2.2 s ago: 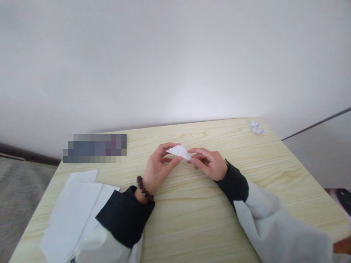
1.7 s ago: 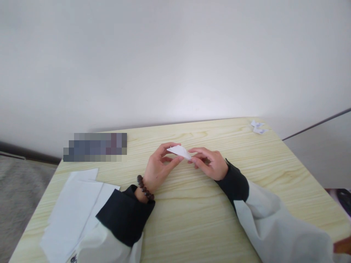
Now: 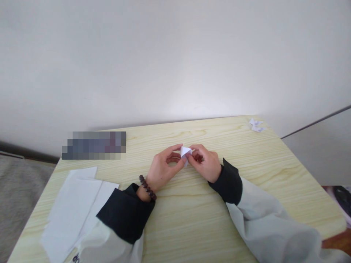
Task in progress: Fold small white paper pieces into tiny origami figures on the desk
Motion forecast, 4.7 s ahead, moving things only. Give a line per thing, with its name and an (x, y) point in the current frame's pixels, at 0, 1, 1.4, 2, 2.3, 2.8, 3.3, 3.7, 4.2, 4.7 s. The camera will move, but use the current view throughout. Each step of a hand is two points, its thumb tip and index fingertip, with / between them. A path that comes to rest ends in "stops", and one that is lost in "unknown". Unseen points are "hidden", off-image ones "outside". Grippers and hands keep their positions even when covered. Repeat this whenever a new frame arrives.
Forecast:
small folded white paper: (186, 153) (186, 155) (183, 159) (182, 161) (183, 160) (183, 159) (184, 161) stops
left hand: (187, 159)/(184, 146) (185, 160)/(186, 149) (182, 159)/(185, 151) (182, 155)/(184, 150) (182, 156)/(184, 149) (182, 156)/(180, 150) (182, 156)/(183, 152) stops
right hand: (189, 156)/(188, 152) (189, 158)/(187, 152) (192, 158)/(184, 154) (192, 158)/(182, 157) (193, 160)/(184, 154) (190, 156)/(187, 153) (192, 156)/(186, 154) (191, 160)/(185, 155) (192, 162)/(184, 155) (193, 166)/(182, 153)

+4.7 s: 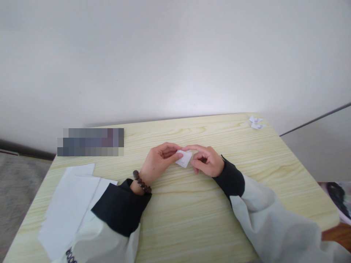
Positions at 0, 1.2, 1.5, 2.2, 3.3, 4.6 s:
right hand: (192, 163)/(182, 150) (191, 156)/(186, 154) (191, 156)/(188, 155) (192, 156)/(186, 153) (192, 153)/(186, 151) (187, 151)/(189, 153)

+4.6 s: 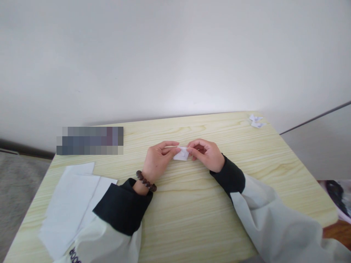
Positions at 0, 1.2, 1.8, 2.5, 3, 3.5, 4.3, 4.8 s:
left hand: (182, 149)/(180, 145) (183, 150)/(182, 149) (180, 154)/(181, 149) (181, 157)/(181, 153) (181, 156)/(183, 155) (183, 160)/(182, 154) (183, 160)/(181, 155) (178, 154)/(179, 154)

